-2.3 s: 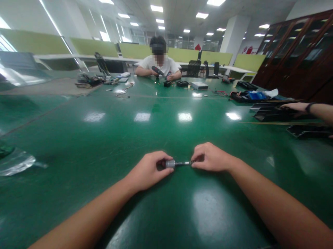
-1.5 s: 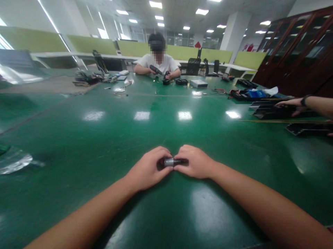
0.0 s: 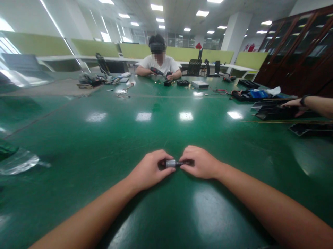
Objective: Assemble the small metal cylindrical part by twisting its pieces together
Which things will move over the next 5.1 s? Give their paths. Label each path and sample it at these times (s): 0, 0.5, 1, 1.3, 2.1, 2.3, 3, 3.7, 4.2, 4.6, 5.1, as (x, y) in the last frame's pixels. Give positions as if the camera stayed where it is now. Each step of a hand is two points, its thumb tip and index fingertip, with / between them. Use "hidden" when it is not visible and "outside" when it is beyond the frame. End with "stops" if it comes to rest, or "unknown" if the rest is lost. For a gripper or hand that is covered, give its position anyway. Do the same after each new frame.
left hand: (173, 169)/(174, 164) (173, 169)/(173, 164) (173, 169)/(173, 164) (173, 170)/(173, 164) (173, 169)/(173, 163) (173, 169)/(173, 164) (174, 168)/(173, 163) (175, 167)/(175, 160) (173, 164)/(173, 157) (174, 165)/(175, 159) (174, 166)/(175, 159)
right hand: (182, 168)/(179, 165) (183, 168)/(182, 165) (185, 167)/(184, 165) (185, 167)/(185, 166) (187, 166)/(186, 164) (189, 166)/(188, 164) (194, 162)/(193, 161) (179, 165)/(179, 163) (180, 163)/(177, 156) (180, 164)/(177, 159) (181, 164)/(180, 161)

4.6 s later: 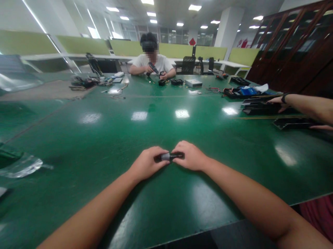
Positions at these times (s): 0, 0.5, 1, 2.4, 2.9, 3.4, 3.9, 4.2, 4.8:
right hand: (174, 160)/(172, 156) (175, 160)/(174, 157) (176, 159)/(175, 158) (179, 158)/(178, 157) (179, 158)/(178, 157) (185, 156)/(182, 155) (173, 159)/(172, 157) stops

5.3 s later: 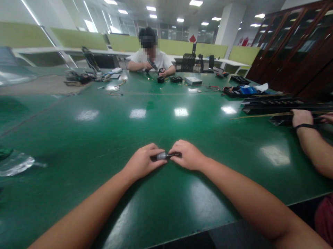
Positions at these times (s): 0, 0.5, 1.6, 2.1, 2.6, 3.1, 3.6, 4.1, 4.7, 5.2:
right hand: (171, 158)/(169, 156) (173, 158)/(171, 156) (175, 158)/(174, 156) (176, 158)/(175, 156) (178, 158)/(177, 156) (181, 157)/(180, 156) (170, 159)/(170, 156) stops

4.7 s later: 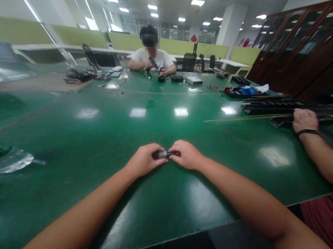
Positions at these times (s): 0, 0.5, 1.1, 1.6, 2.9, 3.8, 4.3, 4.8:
right hand: (170, 157)/(169, 155) (172, 157)/(170, 155) (173, 157)/(171, 156) (173, 159)/(173, 156) (181, 155)/(180, 154) (172, 156)/(169, 153) stops

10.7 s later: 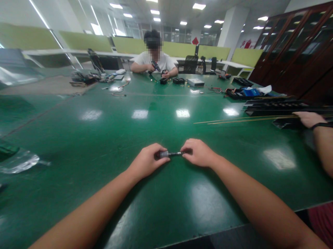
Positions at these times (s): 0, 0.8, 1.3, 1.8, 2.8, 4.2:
right hand: (184, 155)/(181, 154) (173, 156)/(171, 155) (174, 156)/(172, 151) (173, 155)/(172, 153) (176, 155)/(175, 154) (183, 154)/(181, 153)

